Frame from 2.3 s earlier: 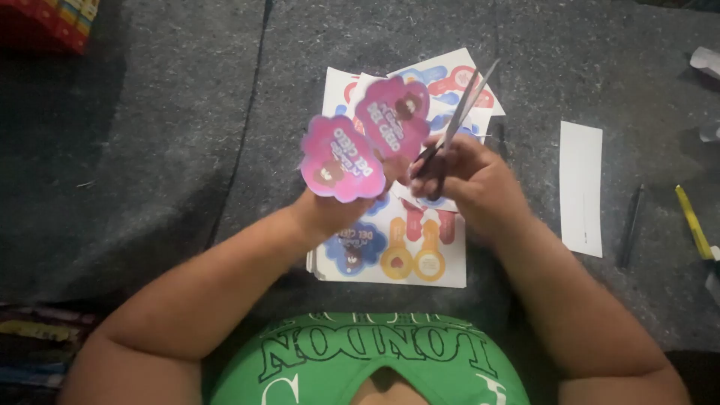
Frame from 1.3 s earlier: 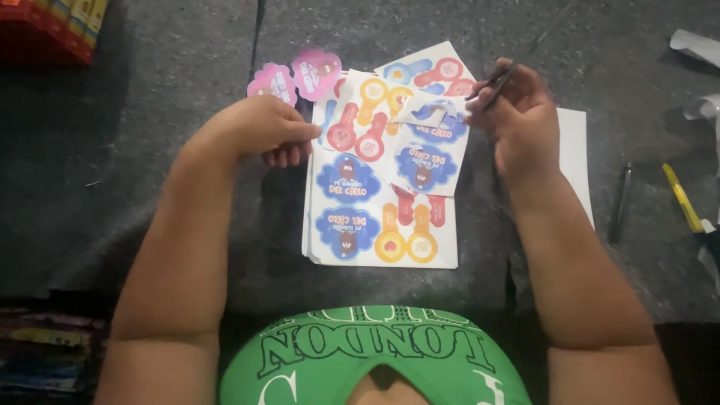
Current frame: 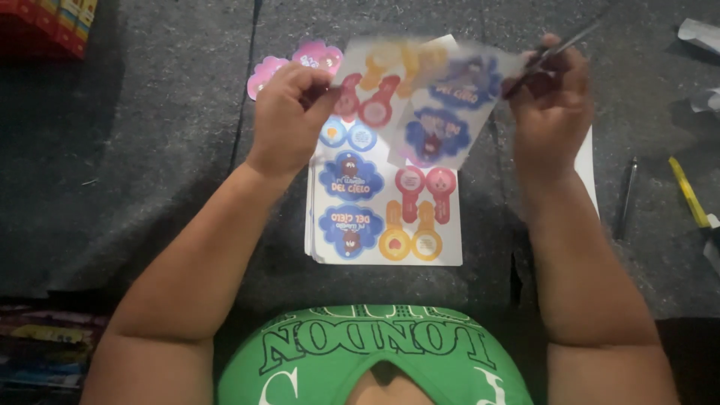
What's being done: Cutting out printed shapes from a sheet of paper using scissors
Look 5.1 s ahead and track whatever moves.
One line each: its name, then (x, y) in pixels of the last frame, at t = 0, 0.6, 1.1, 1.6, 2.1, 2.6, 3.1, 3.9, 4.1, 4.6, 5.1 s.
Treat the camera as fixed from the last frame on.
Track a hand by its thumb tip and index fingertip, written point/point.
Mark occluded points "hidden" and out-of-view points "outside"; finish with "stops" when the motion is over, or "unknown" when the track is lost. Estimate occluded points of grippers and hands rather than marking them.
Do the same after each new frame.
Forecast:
black-handled scissors: (544, 57) (568, 47) (548, 55) (520, 59) (421, 151) (426, 128) (430, 126) (429, 125) (428, 125) (426, 131) (434, 137)
printed sheet with red and yellow keys: (414, 96) (361, 44) (304, 19) (337, 32) (332, 26) (395, 37) (391, 38) (403, 57) (400, 56) (393, 63) (383, 75)
left hand: (341, 88)/(336, 91) (310, 65)/(305, 75) (233, 22)/(236, 25) (267, 39)/(263, 44) (282, 52)/(280, 55) (333, 81)/(329, 83) (334, 83)/(330, 84) (355, 103)/(353, 103) (355, 101)/(353, 97) (354, 90)/(356, 104) (356, 95)/(358, 112)
right hand: (505, 76)/(546, 46) (521, 83)/(555, 42) (519, 81)/(543, 45) (493, 88)/(506, 55) (436, 196)/(415, 160) (433, 166)/(415, 138) (434, 161)/(424, 139) (430, 161)/(438, 147) (428, 160)/(429, 146) (428, 156)/(420, 154) (457, 160)/(433, 166)

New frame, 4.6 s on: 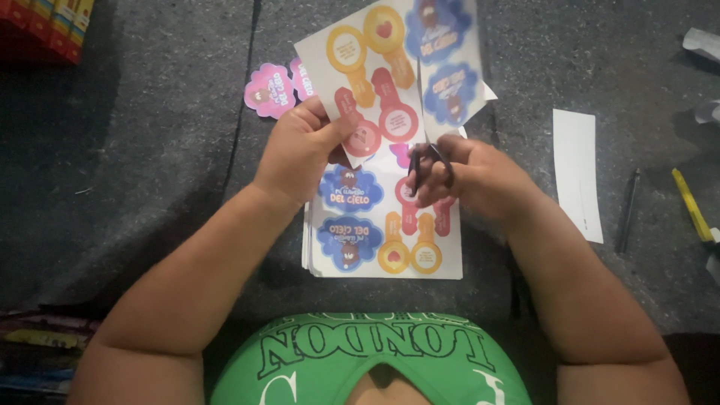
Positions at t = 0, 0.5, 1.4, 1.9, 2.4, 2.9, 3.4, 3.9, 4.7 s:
printed sheet with red and yellow keys: (394, 77) (384, 89) (404, 87) (403, 86) (400, 87) (403, 104) (398, 131) (395, 132) (396, 142)
left hand: (353, 103)/(356, 117) (356, 108)/(358, 125) (362, 122)/(361, 132) (362, 128)/(361, 130) (361, 132)/(359, 133) (376, 157)/(372, 155) (371, 123)/(368, 116) (363, 125)/(362, 121) (365, 132)/(366, 131)
right hand: (428, 170)/(420, 167) (458, 175)/(433, 178) (434, 172)/(422, 151) (436, 173)/(428, 151) (435, 173)/(429, 151) (436, 175)/(420, 145) (432, 188)/(414, 158) (432, 189)/(414, 164) (438, 188)/(416, 166)

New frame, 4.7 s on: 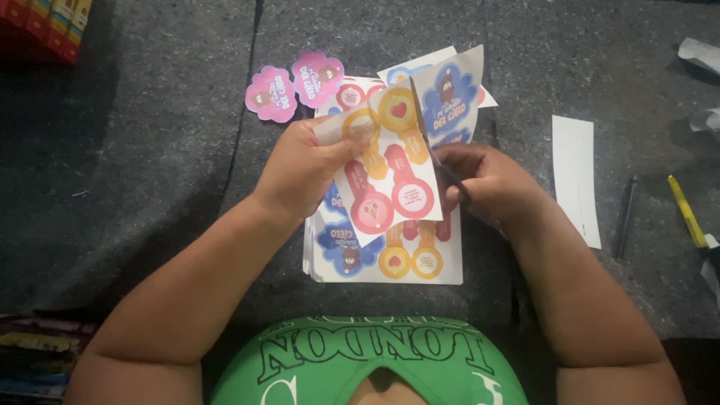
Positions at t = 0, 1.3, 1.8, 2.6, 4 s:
black-handled scissors: (433, 155) (427, 105) (432, 90) (430, 94) (434, 100)
printed sheet with red and yellow keys: (399, 146) (411, 141) (423, 136) stops
left hand: (369, 136)/(369, 135) (382, 147)/(385, 156) (393, 165)/(398, 187) (389, 163)/(393, 187) (381, 169)/(376, 187)
right hand: (443, 194)/(419, 171) (429, 196)/(417, 158) (428, 189)/(425, 166) (438, 189)/(441, 176) (451, 186)/(426, 157)

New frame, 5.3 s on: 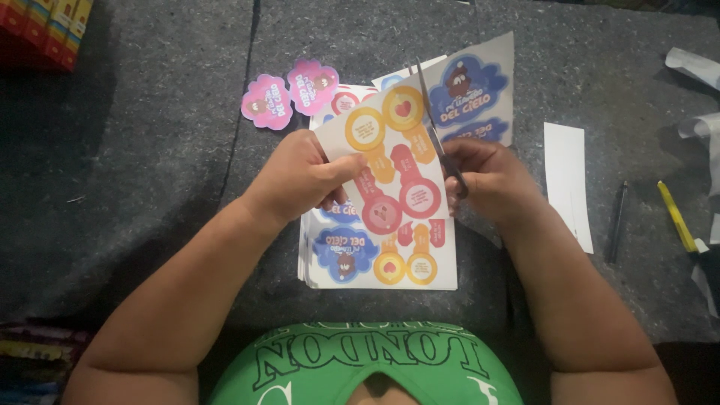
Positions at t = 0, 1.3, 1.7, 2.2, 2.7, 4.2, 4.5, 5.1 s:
black-handled scissors: (439, 146) (434, 149) (431, 150) (437, 145) (452, 123) (467, 116) (467, 116) (462, 133)
printed sheet with red and yellow keys: (405, 137) (387, 141) (378, 141) (376, 126) (394, 92) (415, 89) (412, 88) (394, 81)
left hand: (361, 163)/(359, 168) (340, 136)/(349, 139) (340, 136)/(343, 151) (319, 109)/(329, 130) (394, 213)/(405, 173) (381, 114)/(395, 94) (388, 108)/(395, 91) (361, 105)/(369, 90)
right hand: (443, 185)/(428, 159) (445, 192)/(434, 170) (445, 194)/(435, 172) (445, 189)/(435, 165) (442, 171)/(442, 135) (457, 161)/(444, 129) (455, 160)/(450, 125) (456, 169)/(450, 136)

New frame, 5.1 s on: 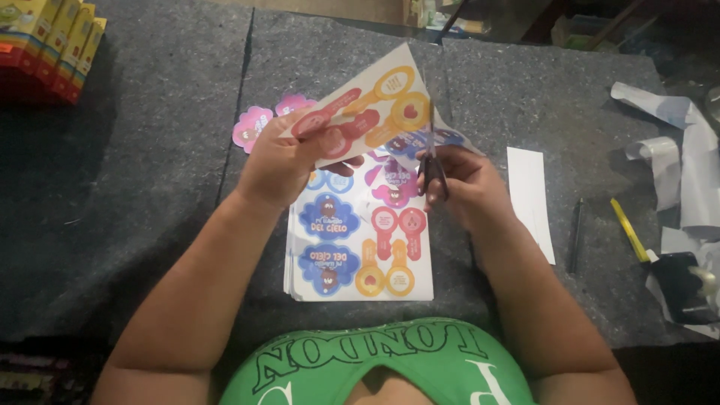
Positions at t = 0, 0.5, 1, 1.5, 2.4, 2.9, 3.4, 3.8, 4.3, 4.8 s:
black-handled scissors: (432, 155) (427, 157) (424, 163) (416, 156) (391, 170) (392, 170) (394, 172) (395, 174) (395, 175) (400, 181)
printed sheet with red and yellow keys: (369, 113) (356, 105) (347, 101) (349, 74) (320, 124) (320, 123) (319, 117) (320, 110) (323, 109) (329, 109)
left hand: (342, 132)/(349, 120) (332, 129)/(339, 112) (323, 127)/(327, 105) (242, 138)/(330, 89) (369, 148)/(363, 183) (369, 150)/(362, 178) (366, 151)/(356, 176) (363, 152)/(349, 170) (360, 156)/(351, 164) (360, 165)/(352, 166)
right hand: (428, 186)/(422, 158) (426, 194)/(423, 165) (426, 196)/(421, 168) (414, 197)/(413, 167) (392, 216)/(379, 179) (394, 215)/(382, 180) (400, 219)/(388, 187) (407, 223)/(394, 195) (413, 223)/(401, 200) (423, 225)/(409, 202)

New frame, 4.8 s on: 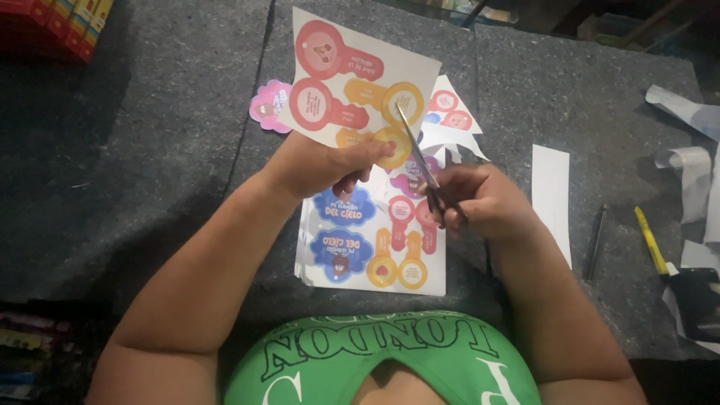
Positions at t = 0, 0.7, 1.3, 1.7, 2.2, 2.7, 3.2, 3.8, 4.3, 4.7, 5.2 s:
printed sheet with red and yellow keys: (360, 88) (363, 88) (372, 94) (364, 88) (352, 99) (352, 105) (351, 100) (352, 91) (355, 83) (357, 87) (358, 91)
left hand: (388, 151)/(378, 151) (387, 142)/(380, 154) (392, 156)/(390, 153) (389, 149)/(387, 153) (396, 138)/(393, 155) (397, 140)/(393, 158) (398, 135)/(391, 154) (396, 135)/(389, 148) (391, 141)/(382, 142) (392, 143)/(386, 141) (394, 146)/(387, 145)
right hand: (445, 219)/(431, 194) (444, 224)/(434, 193) (433, 223)/(407, 184) (422, 222)/(402, 175) (416, 216)/(404, 168) (412, 215)/(407, 166) (414, 216)/(404, 172) (417, 218)/(404, 179) (422, 223)/(408, 185) (418, 220)/(399, 174) (418, 219)/(406, 173)

